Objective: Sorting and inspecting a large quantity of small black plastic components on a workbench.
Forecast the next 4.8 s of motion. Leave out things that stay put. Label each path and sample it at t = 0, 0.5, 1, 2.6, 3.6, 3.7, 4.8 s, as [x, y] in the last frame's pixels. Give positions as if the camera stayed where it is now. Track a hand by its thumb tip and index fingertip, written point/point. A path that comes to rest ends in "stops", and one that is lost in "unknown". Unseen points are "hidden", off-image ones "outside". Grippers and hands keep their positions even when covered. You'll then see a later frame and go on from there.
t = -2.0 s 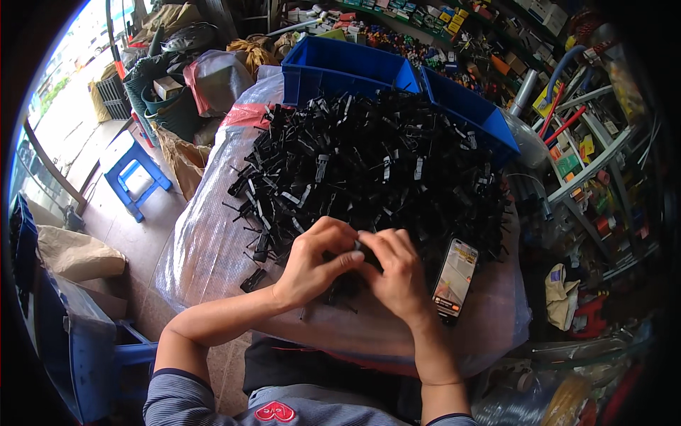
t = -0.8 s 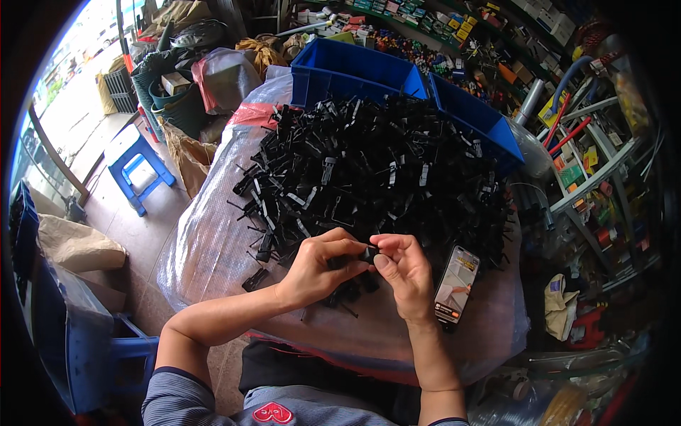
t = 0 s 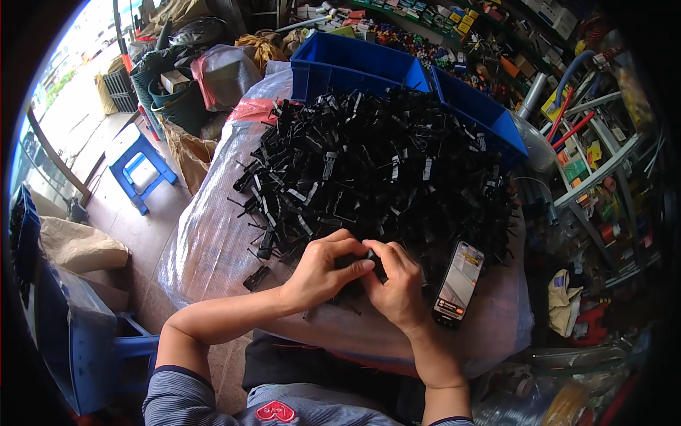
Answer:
small black plastic component: hidden [332, 229] [332, 232] [359, 248] [347, 230] [350, 233] hidden
left hand: [370, 266]/[365, 255] [334, 212]/[332, 210] [354, 249]/[353, 230] [369, 261]/[365, 245] [357, 241]/[352, 236] [359, 241]/[354, 238] [344, 219]/[353, 215]
right hand: [368, 263]/[370, 239] [393, 230]/[402, 209] [396, 237]/[402, 222] [395, 245]/[408, 222] [360, 266]/[369, 236] [358, 269]/[370, 235] [414, 230]/[419, 218]

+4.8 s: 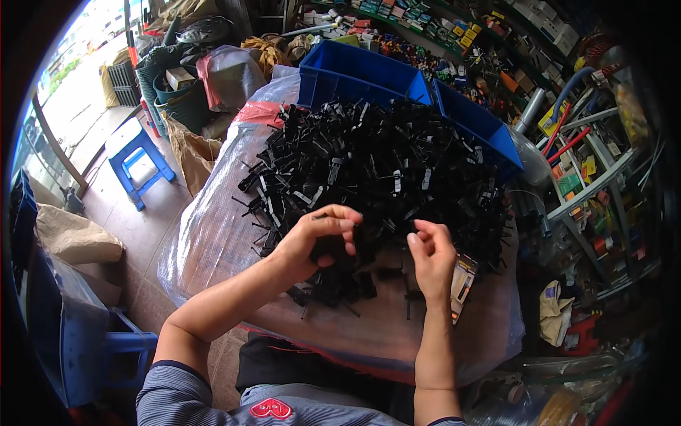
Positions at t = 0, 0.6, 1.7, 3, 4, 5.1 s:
small black plastic component: [332, 244] [350, 244] [377, 261] hidden hidden hidden
small black plastic component: hidden hidden hidden hidden [387, 238] [373, 251]
left hand: [350, 222]/[358, 219] [363, 239]/[360, 241] [364, 245]/[358, 252] [350, 176]/[345, 179] [375, 246]/[379, 233] [370, 262]/[371, 247]
right hand: [415, 237]/[419, 225] [397, 259]/[405, 243] [369, 272]/[382, 237] [406, 250]/[422, 219] [415, 240]/[417, 236] [385, 257]/[386, 246]

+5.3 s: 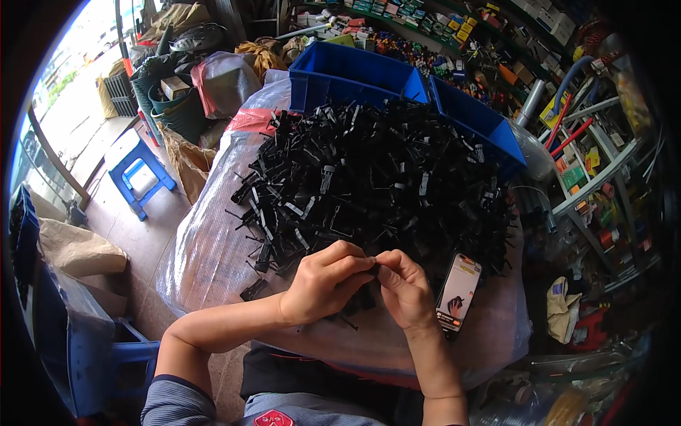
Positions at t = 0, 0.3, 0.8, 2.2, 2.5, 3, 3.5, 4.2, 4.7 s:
small black plastic component: [373, 269] [363, 255] [375, 270] hidden hidden hidden hidden hidden hidden
small black plastic component: hidden hidden hidden [376, 255] [368, 259] [353, 244] [367, 258] hidden hidden
small black plastic component: hidden hidden hidden hidden hidden hidden hidden [320, 224] [345, 244]
left hand: [367, 276]/[372, 262] [361, 259]/[360, 248] [368, 277]/[363, 262] [368, 262]/[366, 252] [364, 271]/[364, 254] [360, 250]/[357, 242] [366, 264]/[357, 258] [349, 237]/[351, 209] [366, 254]/[359, 244]
right hand: [382, 269]/[378, 260] [365, 282]/[372, 249] [367, 271]/[372, 253] [402, 245]/[407, 223] [379, 259]/[379, 255] [365, 282]/[374, 246] [366, 266]/[370, 244] [402, 228]/[404, 221] [397, 246]/[406, 232]

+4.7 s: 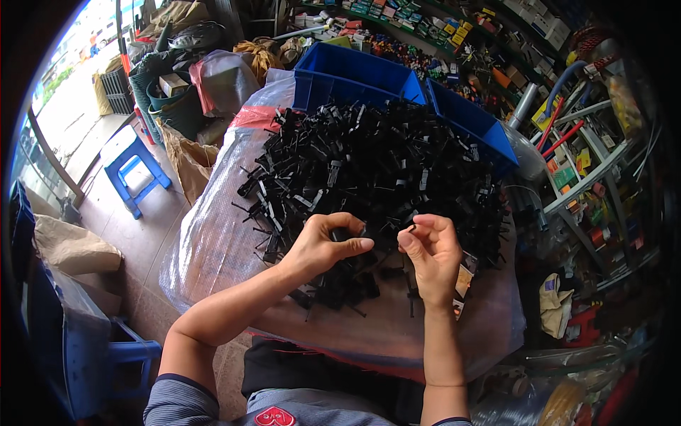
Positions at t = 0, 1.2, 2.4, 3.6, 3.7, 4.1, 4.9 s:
small black plastic component: [351, 234] [369, 248] hidden hidden hidden hidden hidden
small black plastic component: hidden hidden [373, 229] [376, 265] [379, 270] [364, 243] hidden
left hand: [373, 243]/[364, 234] [372, 255]/[363, 251] [364, 234]/[359, 230] [372, 275]/[375, 257] [373, 278]/[380, 260] [367, 246]/[364, 243] [352, 228]/[339, 226]
right hand: [402, 236]/[410, 223] [370, 260]/[375, 237] [400, 253]/[400, 233] [387, 269]/[387, 257] [390, 271]/[386, 262] [364, 280]/[381, 245] [391, 242]/[392, 211]

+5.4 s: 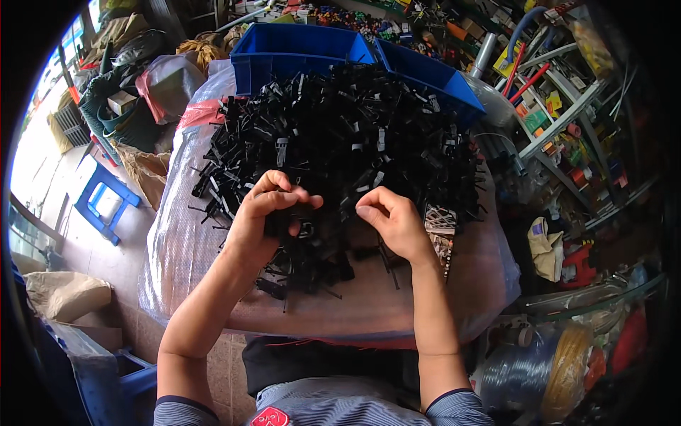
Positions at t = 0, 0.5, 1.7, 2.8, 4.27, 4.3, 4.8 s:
small black plastic component: [296, 216] [321, 228] [332, 222] hidden hidden hidden hidden
handful of black plastic components: hidden hidden hidden hidden [389, 81] [389, 81] [356, 104]
left hand: [289, 192]/[290, 184] [316, 208]/[317, 214] [322, 212]/[320, 213] [287, 173]/[282, 167] [255, 164]/[250, 145] [259, 163]/[254, 144] [244, 144]/[234, 124]
right hand: [358, 208]/[360, 208] [351, 227]/[351, 222] [328, 242]/[332, 203] [337, 232]/[346, 195] [360, 128]/[370, 106] [375, 97]/[392, 78] [335, 110]/[356, 93]

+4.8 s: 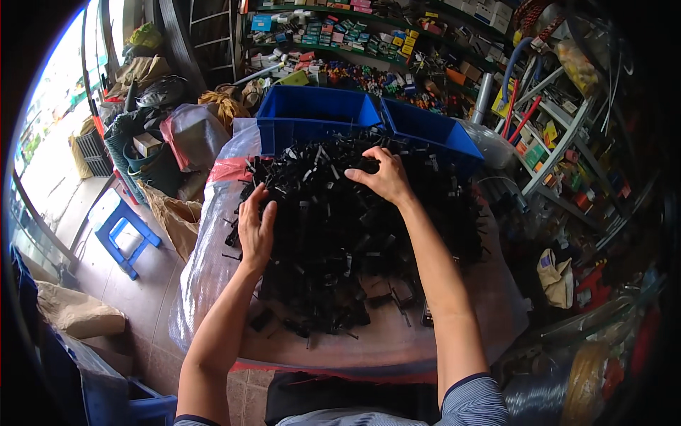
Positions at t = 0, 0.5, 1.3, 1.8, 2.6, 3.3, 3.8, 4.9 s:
handful of black plastic components: [366, 166] [316, 211] hidden hidden hidden hidden hidden hidden
left hand: [271, 203]/[261, 184] [254, 200]/[251, 184] [258, 199]/[256, 189] [252, 195]/[248, 178] [303, 240]/[298, 208] [340, 272]/[344, 255] [348, 268]/[350, 257] [354, 272]/[346, 270]
right hand: [348, 173]/[365, 156] [309, 226]/[310, 191] [384, 164]/[396, 152] [301, 174]/[304, 175] [346, 244]/[340, 232] [353, 274]/[357, 257] [376, 265]/[377, 251] [353, 276]/[355, 255]

